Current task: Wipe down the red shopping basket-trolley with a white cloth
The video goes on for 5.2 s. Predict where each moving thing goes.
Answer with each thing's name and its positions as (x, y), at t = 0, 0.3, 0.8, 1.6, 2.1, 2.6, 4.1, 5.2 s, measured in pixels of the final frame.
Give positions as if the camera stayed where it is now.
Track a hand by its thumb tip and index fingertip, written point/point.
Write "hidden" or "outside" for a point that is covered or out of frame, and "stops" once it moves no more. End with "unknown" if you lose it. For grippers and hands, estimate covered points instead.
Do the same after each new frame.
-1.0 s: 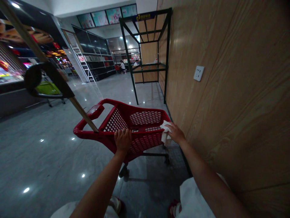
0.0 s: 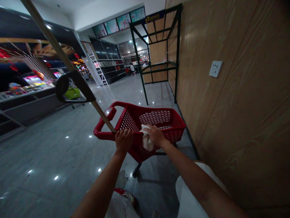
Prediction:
white cloth: (147, 137) (173, 131) (137, 136) (134, 128) (171, 127) (135, 136) (171, 130) (168, 130)
right hand: (148, 134)/(142, 130) (172, 129)/(169, 123) (138, 134)/(133, 129) (135, 135)/(132, 127) (172, 128)/(168, 121) (134, 136)/(129, 127) (173, 129)/(167, 125) (170, 130)/(164, 126)

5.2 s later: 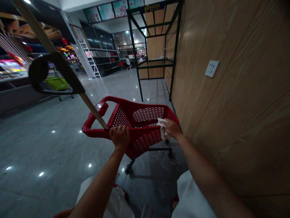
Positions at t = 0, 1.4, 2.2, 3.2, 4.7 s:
red shopping basket-trolley: (132, 126) (132, 124) (131, 125) (132, 125) (134, 133)
white cloth: (162, 128) (131, 132) (155, 128) (156, 129) (177, 138)
left hand: (128, 127)/(128, 131) (128, 128)/(127, 130) (127, 127)/(128, 131) (128, 128)/(128, 131) (129, 136)/(128, 138)
right hand: (164, 127)/(159, 123) (131, 129)/(127, 124) (153, 127)/(151, 123) (154, 128)/(152, 124) (181, 137)/(178, 131)

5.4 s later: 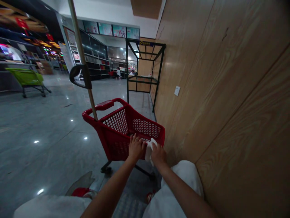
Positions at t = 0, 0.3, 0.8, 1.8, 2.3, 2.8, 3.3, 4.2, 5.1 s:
red shopping basket-trolley: (126, 130) (120, 129) (111, 132) (109, 135) (112, 131) (118, 128) (121, 129) stops
white cloth: (150, 150) (133, 155) (122, 154) (136, 152) (127, 153) (123, 150) (135, 147) (134, 151) (131, 150)
left hand: (145, 142)/(144, 142) (127, 141)/(127, 145) (118, 152)/(119, 148) (118, 153)/(121, 148) (110, 150)/(114, 145) (118, 152)/(118, 152) (123, 155)/(122, 153) (121, 156)/(119, 155) (122, 155)/(122, 154)
right hand: (154, 148)/(152, 143) (135, 154)/(134, 147) (118, 172)/(117, 154) (137, 151)/(133, 148) (130, 151)/(127, 147) (124, 152)/(122, 145) (135, 149)/(131, 144) (135, 150)/(130, 146) (132, 150)/(129, 147)

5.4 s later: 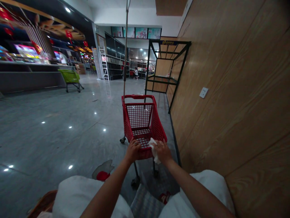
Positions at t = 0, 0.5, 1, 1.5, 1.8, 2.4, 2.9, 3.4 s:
white cloth: (154, 149) (146, 150) (149, 149) (157, 146) (146, 148) (150, 152) (150, 151) (157, 153)
left hand: (142, 151)/(141, 150) (142, 151)/(142, 150) (145, 150)/(145, 148) (143, 150)/(143, 149) (142, 150)/(142, 149) (145, 150)/(146, 150) (148, 152)/(148, 150) (150, 153)/(148, 152)
right hand: (156, 148)/(150, 144) (149, 151)/(143, 146) (151, 148)/(147, 143) (160, 148)/(154, 142) (149, 151)/(144, 146) (154, 152)/(147, 146) (155, 154)/(148, 147) (161, 152)/(155, 145)

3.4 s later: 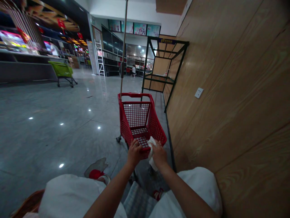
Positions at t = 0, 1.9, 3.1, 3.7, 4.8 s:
red shopping basket-trolley: (140, 124) (139, 122) (141, 125) (144, 124) (149, 112)
white cloth: (152, 151) (141, 152) (155, 146) (153, 149) (147, 129)
left hand: (144, 151)/(143, 150) (138, 149)/(139, 149) (141, 151)/(139, 149) (146, 150)/(143, 148) (141, 131)/(142, 130)
right hand: (155, 150)/(150, 143) (136, 149)/(136, 138) (159, 149)/(152, 140) (156, 148)/(151, 142) (147, 130)/(144, 125)

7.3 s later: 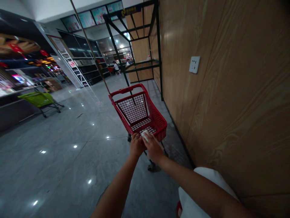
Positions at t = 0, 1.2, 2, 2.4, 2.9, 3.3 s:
red shopping basket-trolley: (139, 116) (139, 115) (138, 117) (137, 117) (136, 121) (133, 131)
white cloth: (145, 137) (147, 143) (155, 133) (147, 151) (164, 143) (152, 178)
left hand: (143, 141)/(144, 141) (145, 141)/(146, 141) (145, 143)/(144, 143) (143, 143)/(145, 142) (143, 151)/(140, 152) (117, 158)/(116, 162)
right hand: (148, 142)/(143, 135) (148, 141)/(143, 136) (157, 135)/(151, 130) (146, 147)/(139, 143) (161, 136)/(154, 134) (142, 166)/(133, 162)

